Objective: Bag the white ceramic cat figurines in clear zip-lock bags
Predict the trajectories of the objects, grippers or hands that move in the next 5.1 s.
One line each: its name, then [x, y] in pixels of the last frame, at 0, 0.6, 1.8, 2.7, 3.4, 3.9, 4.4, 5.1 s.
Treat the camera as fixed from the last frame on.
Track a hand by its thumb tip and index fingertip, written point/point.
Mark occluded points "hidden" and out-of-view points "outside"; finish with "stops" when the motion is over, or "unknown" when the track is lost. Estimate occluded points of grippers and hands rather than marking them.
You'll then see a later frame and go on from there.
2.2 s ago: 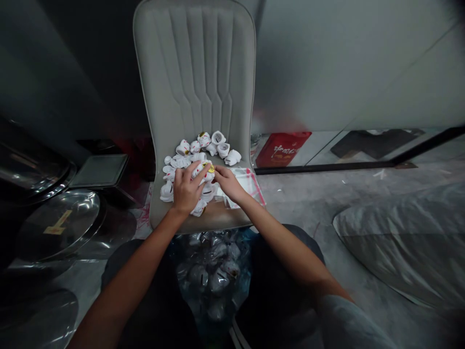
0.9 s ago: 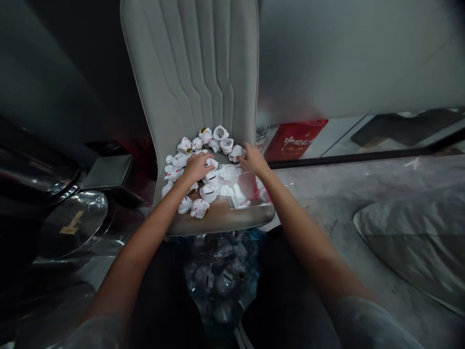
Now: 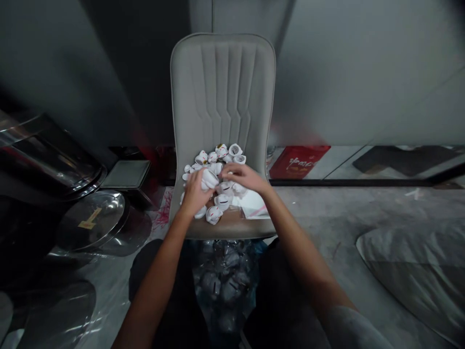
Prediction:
white ceramic cat figurine: [211, 177] [197, 174] [228, 201] [225, 197] [225, 197] [221, 196] [223, 197] [225, 193]
left hand: [216, 189]/[210, 171] [201, 181]/[196, 165] [229, 213]/[227, 193] [225, 202]/[222, 187] [224, 202]/[225, 188] [225, 202]/[220, 185] [222, 199]/[222, 187] [225, 198]/[231, 188]
right hand: [218, 175]/[219, 180] [209, 175]/[206, 174] [235, 193]/[234, 195] [228, 196]/[227, 195] [227, 198]/[227, 199] [219, 210]/[219, 193] [225, 198]/[222, 196] [231, 196]/[228, 200]

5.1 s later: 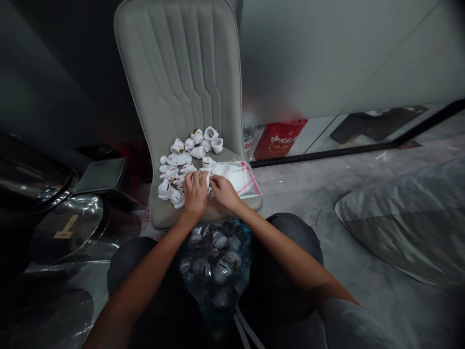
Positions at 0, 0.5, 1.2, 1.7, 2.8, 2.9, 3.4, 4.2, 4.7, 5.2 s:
white ceramic cat figurine: [203, 179] [200, 179] [196, 176] [192, 177] [192, 177] [192, 177] [192, 177] hidden hidden hidden
white ceramic cat figurine: [217, 145] [217, 145] [217, 145] [217, 145] [213, 145] [202, 150] [165, 155] [194, 167] [206, 177] [199, 173]
left hand: [204, 185]/[209, 173] [201, 180]/[207, 170] [188, 181]/[196, 167] [171, 168]/[178, 158] [182, 165]/[183, 153] [191, 167]/[187, 149] [175, 162]/[163, 149] [202, 174]/[199, 162] [218, 186]/[211, 169] [209, 183]/[200, 164]
right hand: [209, 181]/[207, 187] [204, 179]/[202, 183] [223, 179]/[223, 175] [235, 151]/[235, 148] [211, 150]/[213, 147] [200, 155]/[202, 155] [183, 157]/[181, 157] [204, 163]/[205, 160] [212, 167]/[209, 168] [206, 170]/[204, 171]

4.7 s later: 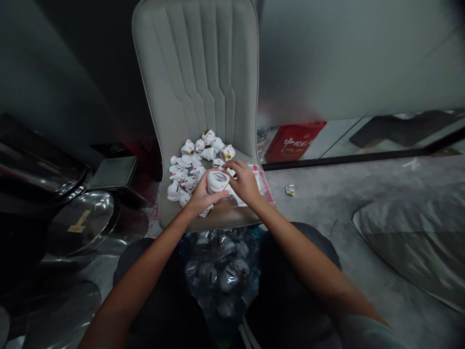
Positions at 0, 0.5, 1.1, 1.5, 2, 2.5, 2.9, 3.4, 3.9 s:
white ceramic cat figurine: [217, 180] [211, 176] [206, 175] [206, 176] [206, 180] [206, 175] [212, 172] [211, 171] [203, 164]
left hand: [230, 191]/[222, 172] [220, 186]/[212, 166] [217, 185]/[208, 165] [216, 185]/[207, 165] [214, 189]/[211, 169] [215, 181]/[207, 164] [216, 180]/[214, 161] [213, 178]/[216, 163] [207, 169]/[202, 156]
right hand: [223, 170]/[220, 170] [218, 173]/[216, 174] [209, 172]/[209, 175] [208, 172]/[208, 174] [206, 182]/[207, 176] [209, 174]/[208, 172] [216, 169]/[214, 171] [213, 164]/[215, 172] [226, 158]/[229, 146]

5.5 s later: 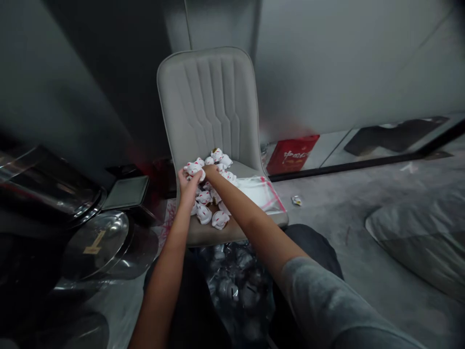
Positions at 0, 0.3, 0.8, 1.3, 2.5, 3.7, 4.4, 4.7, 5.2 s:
white ceramic cat figurine: [195, 171] [196, 177] [213, 183] [221, 181] [214, 181] [221, 188] [222, 192] [218, 184] [217, 180]
left hand: [200, 171]/[186, 167] [194, 172]/[193, 171] [205, 179]/[211, 176] [209, 177]/[218, 175] [203, 175]/[212, 175] [213, 175]/[219, 193] [214, 181]/[218, 198] [208, 173]/[216, 189] [204, 171]/[214, 186]
right hand: [197, 178]/[200, 175] [204, 171]/[203, 169] [231, 183]/[228, 178] [233, 183]/[230, 179] [215, 180]/[212, 181] [219, 190]/[220, 189] [217, 194]/[209, 182] [215, 187]/[215, 176] [215, 184]/[215, 182]

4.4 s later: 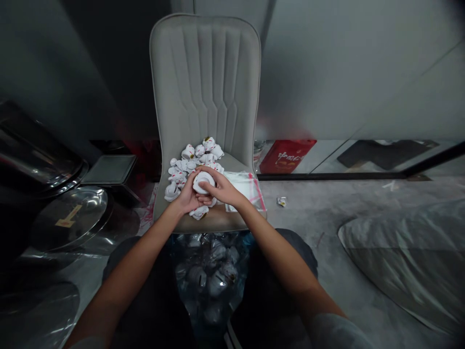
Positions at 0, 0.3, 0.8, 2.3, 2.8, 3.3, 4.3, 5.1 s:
white ceramic cat figurine: [203, 182] [200, 174] [200, 169] [204, 170] [208, 165] [200, 169] [194, 173] [200, 169]
left hand: [199, 170]/[199, 188] [194, 160]/[199, 178] [190, 158]/[197, 175] [209, 180]/[200, 162] [199, 162]/[206, 169] [191, 162]/[200, 160] [188, 160]/[202, 175] [191, 161]/[205, 166]
right hand: [199, 184]/[194, 170] [197, 176]/[199, 165] [198, 174]/[199, 172] [229, 159]/[223, 160] [214, 163]/[209, 158] [199, 174]/[201, 162] [199, 174]/[195, 177] [204, 170]/[202, 172]

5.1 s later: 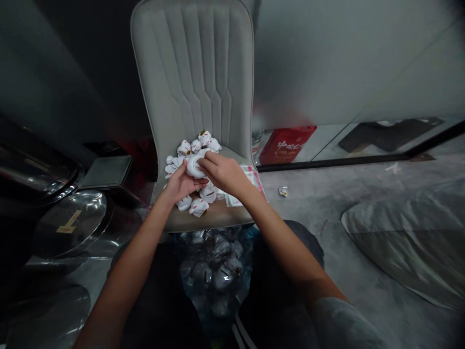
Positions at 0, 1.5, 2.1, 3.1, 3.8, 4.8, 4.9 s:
left hand: [186, 158]/[201, 162] [193, 159]/[199, 164] [201, 166]/[189, 157] [202, 192]/[207, 178] [202, 189]/[205, 177] [202, 172]/[203, 163] [204, 175]/[204, 164]
right hand: [200, 166]/[199, 169] [204, 166]/[201, 166] [202, 158]/[200, 165] [221, 187]/[219, 177] [223, 164]/[222, 160] [205, 153]/[206, 149] [206, 148]/[206, 144]

